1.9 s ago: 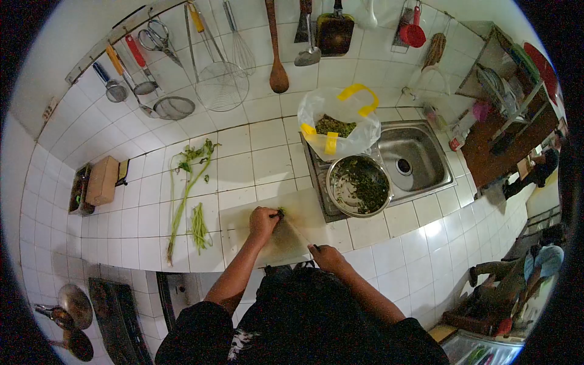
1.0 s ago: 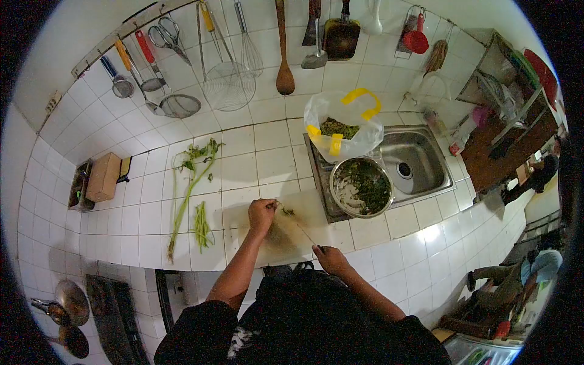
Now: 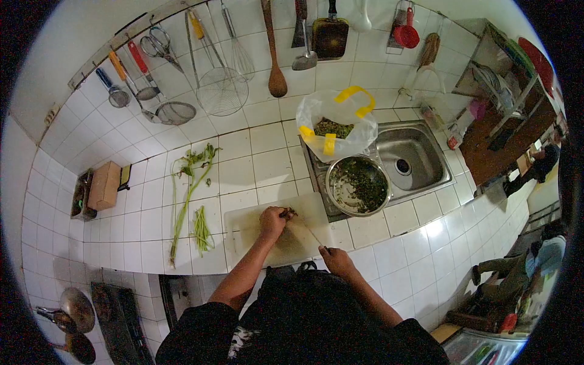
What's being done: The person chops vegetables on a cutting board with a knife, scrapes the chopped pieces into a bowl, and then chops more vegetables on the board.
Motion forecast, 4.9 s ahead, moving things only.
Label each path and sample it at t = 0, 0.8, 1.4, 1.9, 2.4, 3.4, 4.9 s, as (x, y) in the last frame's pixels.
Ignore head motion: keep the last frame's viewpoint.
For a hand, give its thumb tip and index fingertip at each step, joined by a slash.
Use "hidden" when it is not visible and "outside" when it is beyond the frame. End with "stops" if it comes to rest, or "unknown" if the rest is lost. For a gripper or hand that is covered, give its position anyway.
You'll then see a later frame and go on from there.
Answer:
kitchen knife with black handle: (313, 235) (304, 228) (316, 231) (327, 231) (320, 237) (314, 233) (320, 223)
small bunch of celery leaves: (287, 214) (289, 213) (290, 208) (295, 214) (297, 215) (288, 208) (264, 215)
left hand: (289, 215)/(286, 211) (285, 217)/(285, 213) (290, 209)/(287, 207) (295, 217)/(293, 211) (292, 219)/(292, 214) (286, 210)/(284, 207) (267, 217)/(263, 215)
right hand: (320, 247)/(327, 256) (309, 234)/(318, 244) (327, 246)/(331, 257) (335, 244)/(339, 258) (327, 246)/(333, 258) (325, 249)/(331, 259) (334, 238)/(343, 243)

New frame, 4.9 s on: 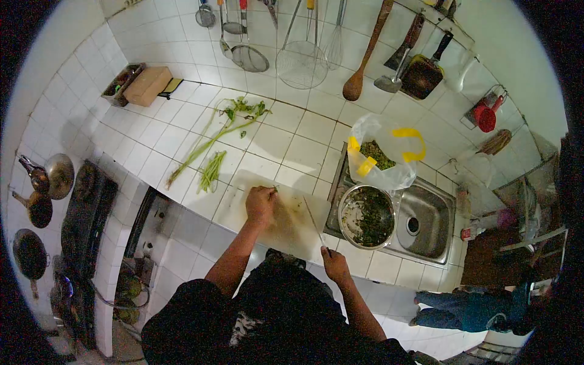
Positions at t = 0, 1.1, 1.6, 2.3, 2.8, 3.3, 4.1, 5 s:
kitchen knife with black handle: (317, 228) (312, 225) (312, 227) (307, 225) (300, 210) (313, 228) (302, 220) (301, 222)
small bunch of celery leaves: (275, 192) (296, 203) (296, 204) (291, 201) (290, 198) stops
left hand: (276, 195)/(274, 190) (294, 207)/(294, 204) (294, 208)/(294, 204) (290, 206)/(289, 202) (289, 202)/(288, 199) (291, 199)/(289, 196) (286, 202)/(285, 198) (283, 201)/(282, 197)
right hand: (321, 248)/(325, 257) (318, 240)/(323, 249) (321, 241)/(323, 255) (311, 239)/(317, 249) (302, 225)/(311, 233) (321, 247)/(328, 260) (302, 230)/(312, 241) (310, 233)/(316, 248)

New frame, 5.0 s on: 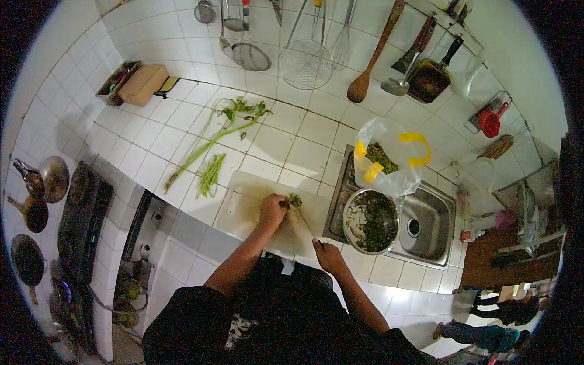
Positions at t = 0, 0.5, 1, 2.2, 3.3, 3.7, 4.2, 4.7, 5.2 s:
kitchen knife with black handle: (306, 228) (306, 225) (304, 233) (315, 228) (318, 233) (321, 236) (324, 236) (319, 233) (316, 227)
small bunch of celery leaves: (291, 201) (291, 200) (288, 201) (292, 200) (297, 201) (302, 203) stops
left hand: (285, 206)/(284, 201) (286, 206)/(285, 203) (281, 209)/(281, 204) (288, 208)/(290, 194) (299, 203)/(295, 196) (300, 209)/(295, 203) (300, 212)/(298, 208) (296, 211)/(293, 206) (294, 210)/(293, 206)
right hand: (315, 240)/(320, 254) (305, 237)/(312, 243) (312, 243)/(317, 256) (321, 248)/(324, 261) (325, 247)/(326, 258) (329, 247)/(330, 256) (331, 247)/(332, 257) (326, 242)/(329, 254) (316, 239)/(321, 245)

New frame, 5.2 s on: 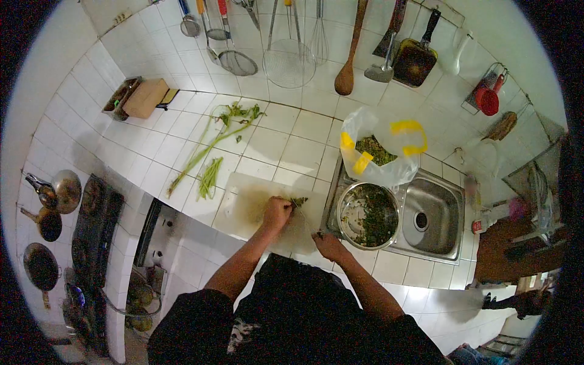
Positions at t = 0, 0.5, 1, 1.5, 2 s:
right hand: (310, 235)/(318, 242) (316, 239)/(326, 250) (316, 237)/(324, 252) (312, 232)/(319, 242) (315, 239)/(323, 252)

